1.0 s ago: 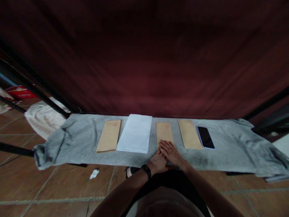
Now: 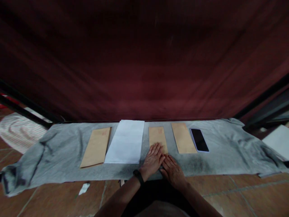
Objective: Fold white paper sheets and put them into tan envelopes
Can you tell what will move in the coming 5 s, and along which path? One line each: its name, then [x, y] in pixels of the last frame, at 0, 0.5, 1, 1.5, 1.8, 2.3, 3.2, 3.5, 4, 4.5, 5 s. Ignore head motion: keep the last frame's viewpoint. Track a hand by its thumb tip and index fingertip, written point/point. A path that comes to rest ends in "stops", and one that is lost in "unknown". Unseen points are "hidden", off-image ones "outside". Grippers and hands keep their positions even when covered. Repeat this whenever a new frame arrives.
left hand: [164, 158]/[164, 147] [164, 141]/[163, 133] [165, 138]/[164, 130] [164, 148]/[167, 142] [165, 156]/[166, 146] [162, 169]/[162, 156] [157, 171]/[160, 162] stops
right hand: [162, 170]/[160, 161] [163, 168]/[159, 157] [162, 168]/[158, 158] [162, 169]/[157, 159] [162, 169]/[159, 161] [164, 171]/[159, 162] [169, 168]/[162, 162] [163, 164]/[158, 156] [158, 146]/[155, 139] [156, 142]/[156, 134] [159, 157]/[155, 148]

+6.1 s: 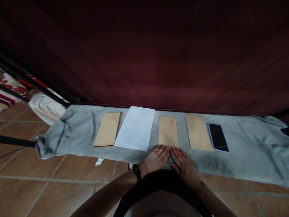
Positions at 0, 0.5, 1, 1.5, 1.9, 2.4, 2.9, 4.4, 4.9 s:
left hand: [167, 161]/[169, 153] [171, 145]/[172, 135] [175, 130]/[173, 121] [174, 130]/[174, 120] [177, 133]/[175, 122] [176, 135]/[175, 125] [175, 138]/[176, 128] [173, 142]/[175, 133] [170, 148]/[174, 141]

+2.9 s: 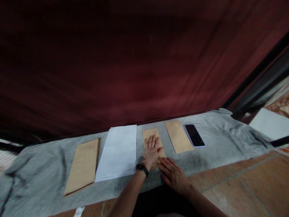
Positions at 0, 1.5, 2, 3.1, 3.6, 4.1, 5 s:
left hand: [162, 149]/[160, 139] [160, 153]/[160, 143] [158, 162]/[160, 152] [160, 183]/[159, 166] [160, 181]/[160, 165] [160, 181]/[159, 165] [158, 169]/[158, 158]
right hand: [165, 175]/[158, 165] [165, 175]/[157, 165] [165, 175]/[158, 165] [156, 162]/[151, 154] [152, 142]/[150, 135] [154, 150]/[154, 140] [163, 163]/[160, 151]

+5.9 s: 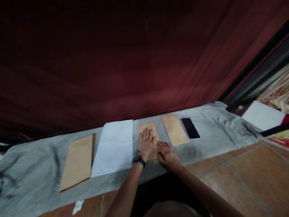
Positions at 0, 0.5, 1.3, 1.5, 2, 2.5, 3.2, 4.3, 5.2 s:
left hand: [154, 139]/[152, 130] [151, 149]/[150, 139] unknown
right hand: [159, 155]/[156, 145] [161, 155]/[156, 146] [159, 160]/[154, 151] [160, 162]/[154, 153] [163, 164]/[157, 155] [151, 136]/[148, 129] [147, 148]/[142, 139] [152, 150]/[146, 147] [151, 163]/[145, 154]

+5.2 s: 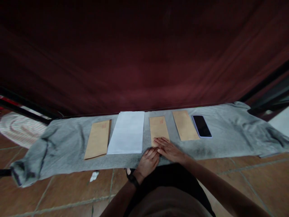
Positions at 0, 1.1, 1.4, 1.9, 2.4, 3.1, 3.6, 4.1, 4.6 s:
left hand: [158, 158]/[161, 154] [155, 153]/[159, 150] [155, 149]/[157, 149] [153, 148]/[156, 144] [156, 148]/[151, 137] [164, 146]/[161, 141] [156, 150]/[155, 143] [161, 130]/[161, 122] [163, 130]/[166, 123]
right hand: [158, 151]/[153, 142] [163, 151]/[158, 149] [163, 149]/[158, 145] [166, 156]/[162, 148] [166, 152]/[163, 147] [167, 144]/[167, 148] [165, 154]/[161, 147] [165, 157]/[161, 147] [165, 157]/[161, 147]

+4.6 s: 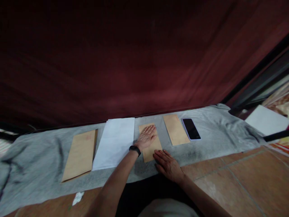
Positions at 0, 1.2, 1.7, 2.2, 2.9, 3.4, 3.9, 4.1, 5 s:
left hand: [155, 136]/[157, 129] [161, 166]/[164, 153] [164, 178]/[163, 161] [156, 165]/[159, 160] [156, 138]/[156, 130] [160, 148]/[161, 140] [161, 158]/[163, 150] [162, 163]/[163, 152] [162, 177]/[162, 158]
right hand: [158, 166]/[153, 156] [160, 163]/[157, 153] [160, 165]/[156, 155] [161, 165]/[155, 159] [161, 165]/[155, 159] [161, 166]/[155, 160] [161, 166]/[156, 161] [162, 165]/[158, 160] [163, 164]/[158, 156]

